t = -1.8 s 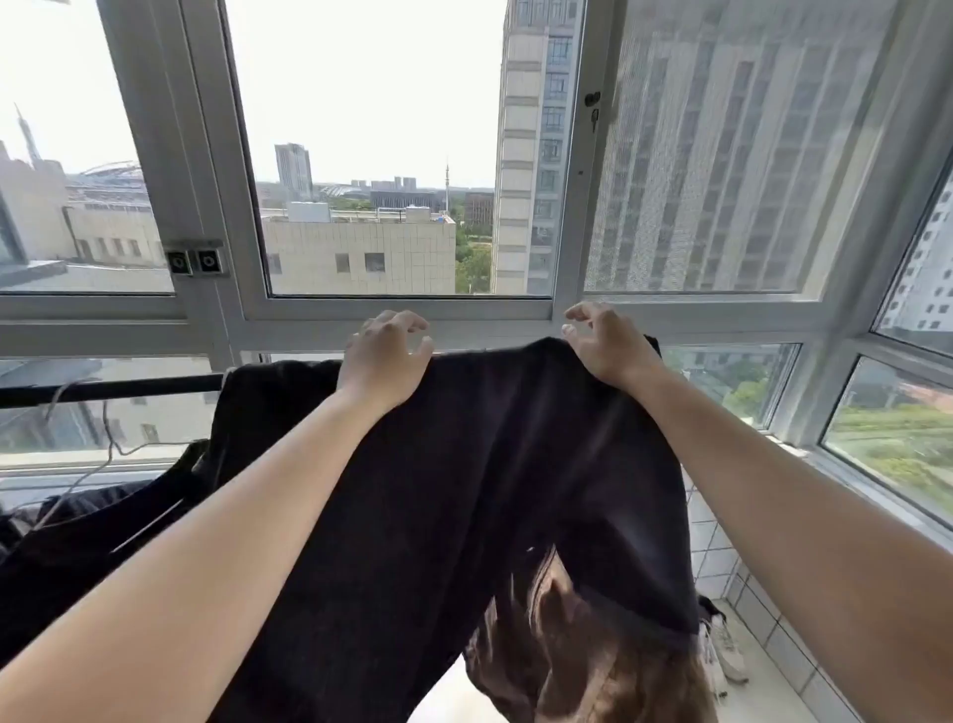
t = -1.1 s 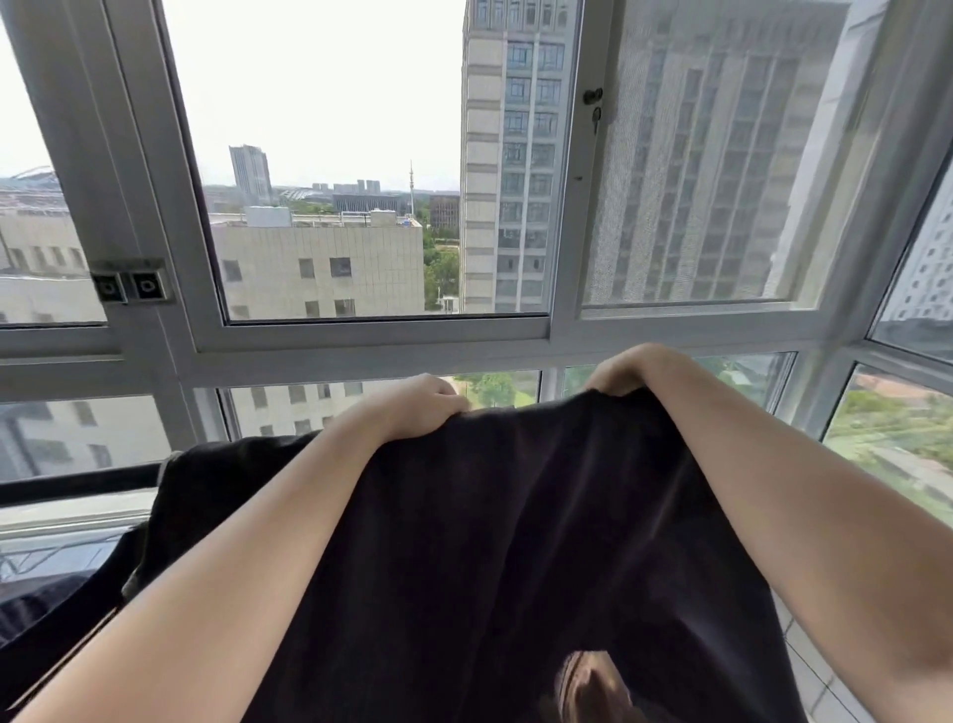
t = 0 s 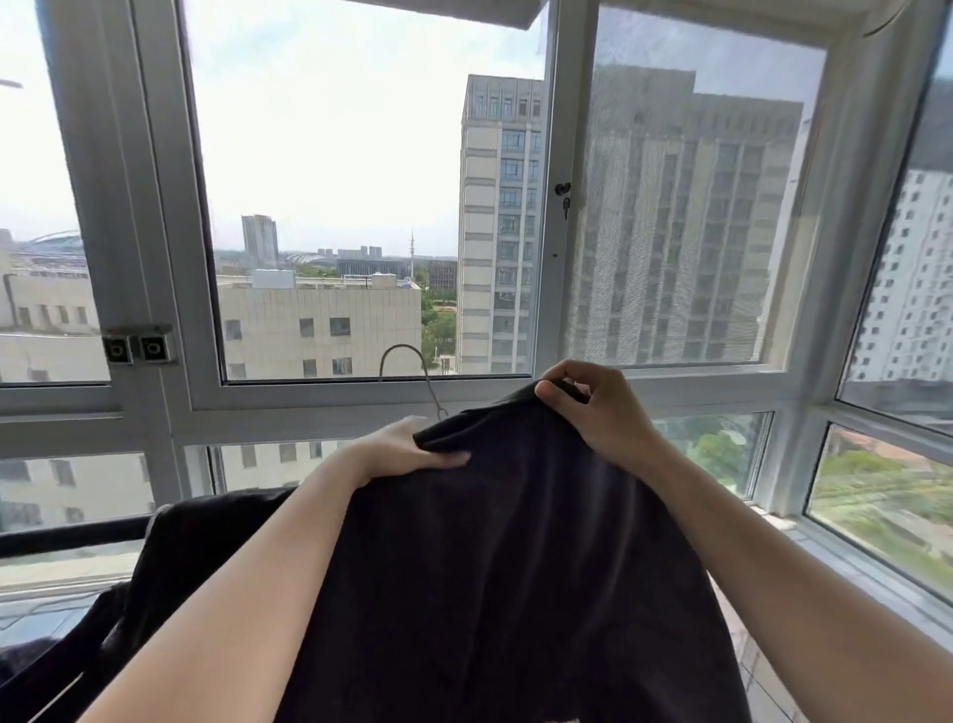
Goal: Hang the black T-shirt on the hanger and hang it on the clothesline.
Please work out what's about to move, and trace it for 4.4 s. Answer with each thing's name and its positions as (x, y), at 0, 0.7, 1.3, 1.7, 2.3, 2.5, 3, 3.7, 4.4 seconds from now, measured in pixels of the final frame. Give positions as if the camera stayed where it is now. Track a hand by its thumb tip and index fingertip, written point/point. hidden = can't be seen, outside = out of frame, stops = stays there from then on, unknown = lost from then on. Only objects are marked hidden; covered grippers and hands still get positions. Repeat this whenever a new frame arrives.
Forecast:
black T-shirt with gray collar on hanger: (499, 581) (478, 632) outside hidden hidden hidden hidden outside outside
left hand: (472, 463)/(456, 450) (477, 382)/(454, 368) (365, 341)/(379, 337) (349, 465)/(368, 450) outside outside outside outside (425, 707)/(434, 622)
right hand: (535, 386)/(535, 395) (556, 366)/(549, 385) (644, 343)/(636, 380) (524, 387)/(545, 438) (747, 665)/outside outside outside outside (635, 646)/(619, 665)

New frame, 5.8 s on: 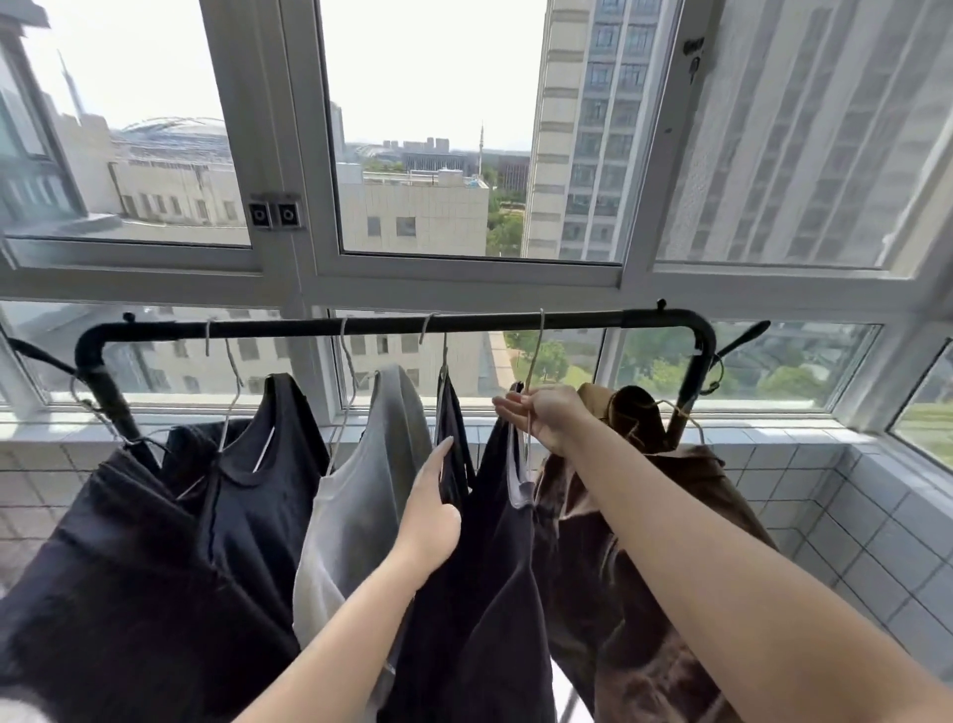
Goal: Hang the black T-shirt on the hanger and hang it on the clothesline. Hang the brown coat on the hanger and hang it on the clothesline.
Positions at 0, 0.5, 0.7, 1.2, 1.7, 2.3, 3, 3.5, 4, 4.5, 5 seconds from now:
black T-shirt with gray collar on hanger: (499, 604) (524, 598) (541, 608) (563, 605) (563, 605) (563, 605) (532, 600) (504, 605) (480, 601) (504, 589) (529, 590)
brown coat on hanger: (633, 589) (633, 589) (681, 582) (736, 609) (705, 577) (722, 565) (732, 591) (653, 580) (596, 572) (622, 559) (655, 604)
black T-shirt on hanger: (439, 596) (434, 573) (432, 508) stops
left hand: (437, 515)/(451, 431) (491, 467)/(491, 402) (568, 464)/(580, 413) (669, 455)/(669, 416) (653, 420)/(653, 401) (669, 400)/(671, 366) (610, 449)/(608, 401) (512, 504)/(530, 439) (508, 497)/(517, 430) (531, 494)/(541, 429) (530, 504)/(545, 430)
right hand: (528, 410)/(521, 398) (558, 404)/(558, 393) (636, 401)/(624, 393) (710, 495)/(715, 466) (716, 501)/(709, 476) (729, 483)/(713, 477) (720, 468)/(706, 471) (654, 468)/(634, 463) (615, 468)/(601, 469) (628, 472)/(624, 448) (631, 478)/(638, 432)

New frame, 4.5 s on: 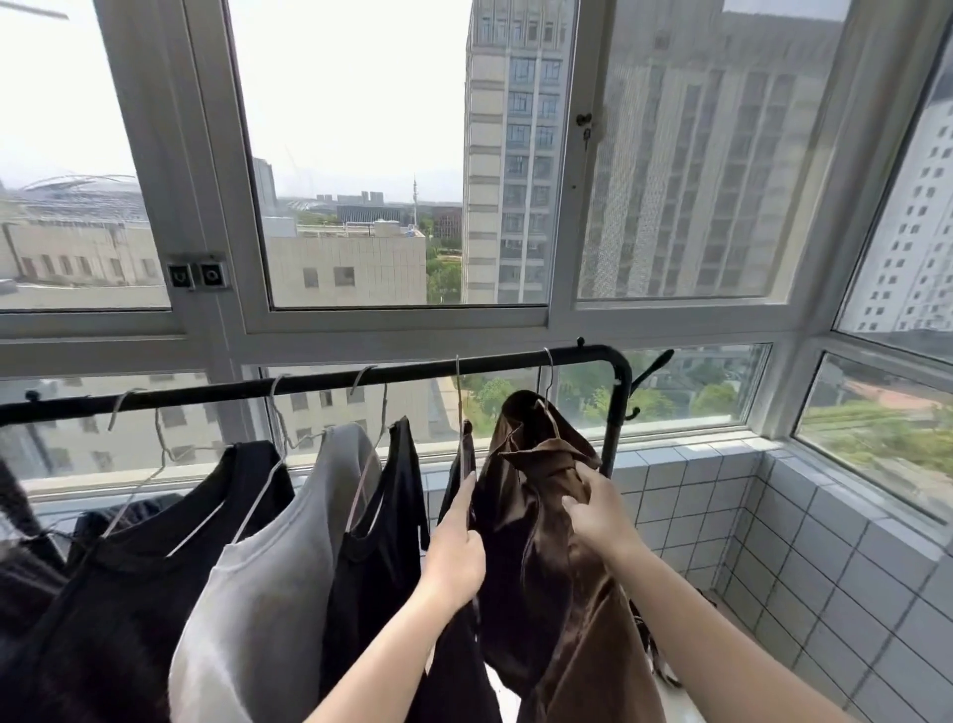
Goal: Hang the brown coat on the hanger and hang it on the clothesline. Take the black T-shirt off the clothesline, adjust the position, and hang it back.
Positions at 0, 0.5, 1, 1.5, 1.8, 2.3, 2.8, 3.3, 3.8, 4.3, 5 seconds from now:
black T-shirt with gray collar on hanger: (454, 641) (479, 637) (438, 655) stops
brown coat on hanger: (558, 589) (575, 616) (533, 646) (591, 521) stops
black T-shirt on hanger: (375, 574) (375, 574) (375, 574) (375, 574) (361, 672) (360, 639) (359, 610) (303, 679) (288, 717) outside outside
white T-shirt on hanger: (261, 596) (261, 596) (261, 596) (261, 596) (261, 596) (261, 596) (261, 596) (261, 596) (261, 596) (261, 596) (183, 696)
left hand: (471, 536)/(477, 470) (471, 546)/(480, 470) (414, 546)/(426, 506) (309, 583)/(300, 544) (338, 586)/(333, 545) (283, 550)/(297, 567) (268, 496)/(281, 503) (233, 578)/(254, 571) (184, 594)/(200, 589) (197, 620)/(219, 613) (214, 610)/(219, 544)
right hand: (563, 502)/(558, 479) (565, 508)/(569, 463) (521, 488)/(509, 474) (409, 512)/(394, 495) (383, 511)/(379, 495) (375, 457)/(385, 423) (390, 438)/(385, 417) (375, 503)/(377, 504) (369, 543)/(347, 550) (334, 626)/(324, 655) (365, 586)/(338, 586)

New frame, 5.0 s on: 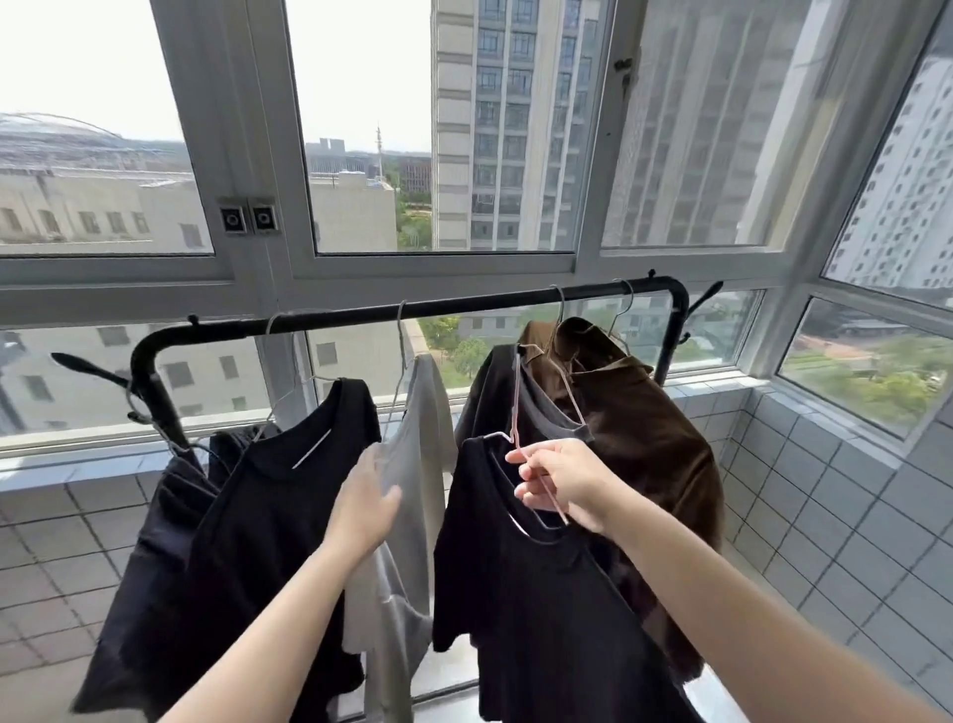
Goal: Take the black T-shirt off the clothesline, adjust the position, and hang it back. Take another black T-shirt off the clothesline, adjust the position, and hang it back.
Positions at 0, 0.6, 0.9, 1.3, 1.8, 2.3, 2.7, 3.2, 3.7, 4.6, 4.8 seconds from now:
black T-shirt on hanger: (543, 619) (508, 515) (509, 521) (513, 526) (470, 472) stops
black T-shirt on hanger: (276, 537) (276, 537) (276, 537) (276, 537) (276, 537) (276, 537) (277, 573) (255, 535) (263, 507) (284, 565) (267, 599)
white T-shirt on hanger: (399, 544) (420, 522) (420, 538) (426, 548) (427, 540) stops
left hand: (392, 490)/(377, 443) (439, 493)/(427, 446) (440, 490)/(428, 441) (450, 480)/(443, 452) (387, 505)/(386, 484) (317, 513)/(280, 487) (250, 484)/(252, 471) (219, 467)/(230, 462) (232, 418)/(237, 437) (244, 515)/(244, 514) (238, 565)/(235, 560)
right hand: (528, 460)/(504, 462) (497, 364)/(482, 359) (489, 376)/(480, 372) (497, 388)/(487, 382) (453, 406)/(441, 385) (383, 441)/(368, 431) (323, 416)/(313, 410) (307, 398)/(293, 381) (302, 353)/(296, 364) (338, 457)/(350, 461) (318, 498)/(330, 503)

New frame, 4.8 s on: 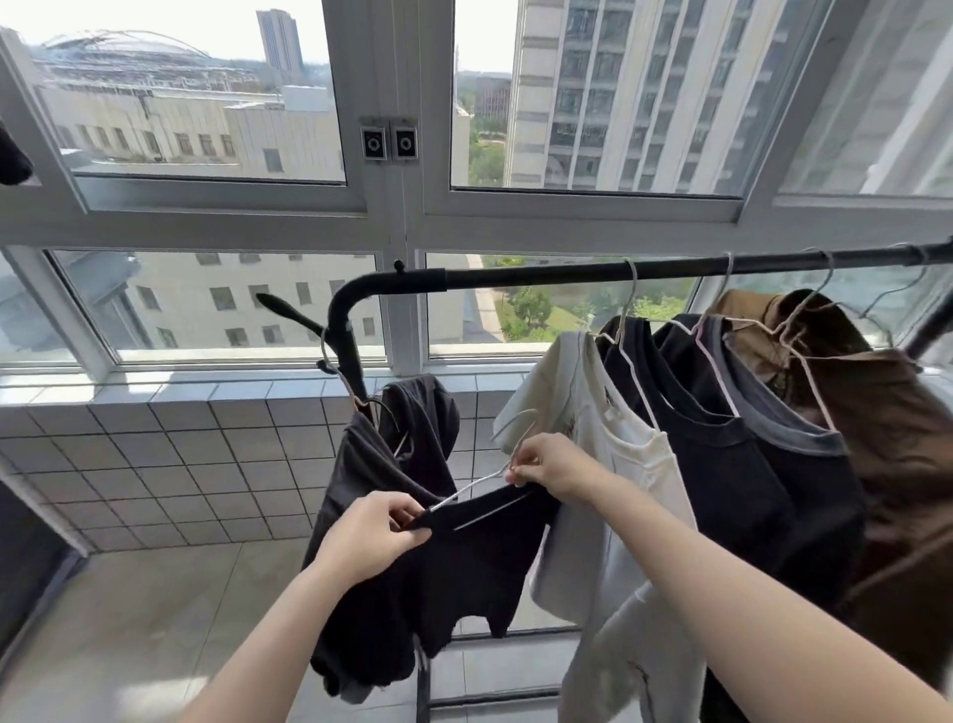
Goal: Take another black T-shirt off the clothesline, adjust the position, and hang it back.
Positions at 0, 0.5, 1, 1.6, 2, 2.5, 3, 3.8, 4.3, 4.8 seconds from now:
black T-shirt on hanger: (454, 574) (439, 718) (561, 712) (541, 581) (501, 555) (495, 543) (507, 535) (528, 539) (533, 529) (537, 532)
dark hoodie on hanger: (380, 477) (380, 477) (386, 571) (394, 540) (395, 535) (387, 536) (386, 507) (456, 529) (455, 519) (459, 511)
left hand: (431, 537)/(428, 532) (415, 565)/(414, 556) (363, 557)/(329, 503) (365, 549)/(375, 509) (359, 547)/(369, 509) (355, 489)/(355, 470) (363, 438)/(366, 409) (465, 453)/(472, 424) (449, 446)/(462, 406) (461, 453)/(468, 412)
right hand: (505, 476)/(514, 481) (520, 560)/(532, 584) (561, 519)/(549, 540) (527, 365)/(511, 356) (525, 380)/(515, 369) (513, 414)/(508, 384) (532, 417)/(517, 389) (539, 401)/(524, 410) (554, 393)/(542, 404) (557, 398)/(539, 398)

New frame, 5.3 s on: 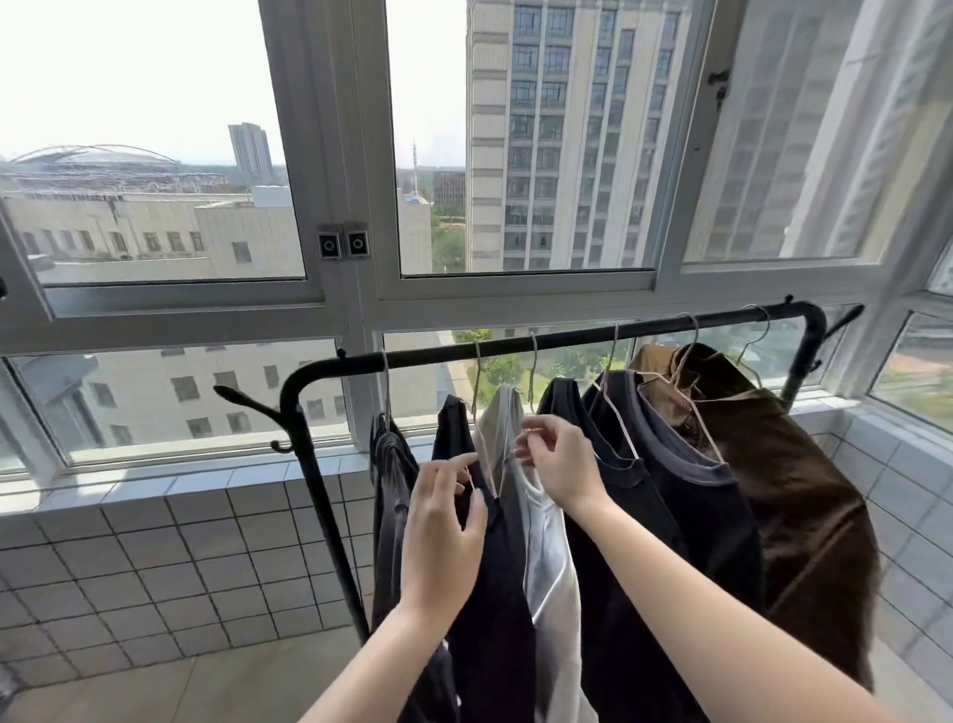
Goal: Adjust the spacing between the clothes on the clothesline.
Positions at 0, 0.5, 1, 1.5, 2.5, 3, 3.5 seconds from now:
black T-shirt with gray collar on hanger: (707, 522) (707, 522) (707, 522) (707, 522) (710, 546) (707, 534) (709, 550)
black T-shirt on hanger: (625, 544) (699, 548) (749, 544) (773, 534) (775, 510) (778, 510) (803, 553)
white T-shirt on hanger: (548, 574) (568, 558) (614, 561) (624, 548) (632, 519) stops
left hand: (480, 491)/(479, 455) (583, 506)/(546, 448) (594, 518)/(577, 439) (601, 512)/(580, 437) (703, 489)/(640, 448) (672, 500)/(636, 454) (676, 500)/(640, 460)
right hand: (534, 433)/(522, 425) (630, 463)/(628, 421) (664, 470)/(641, 426) (674, 461)/(653, 418) (714, 460)/(695, 414) (728, 461)/(708, 400) (721, 446)/(715, 422)

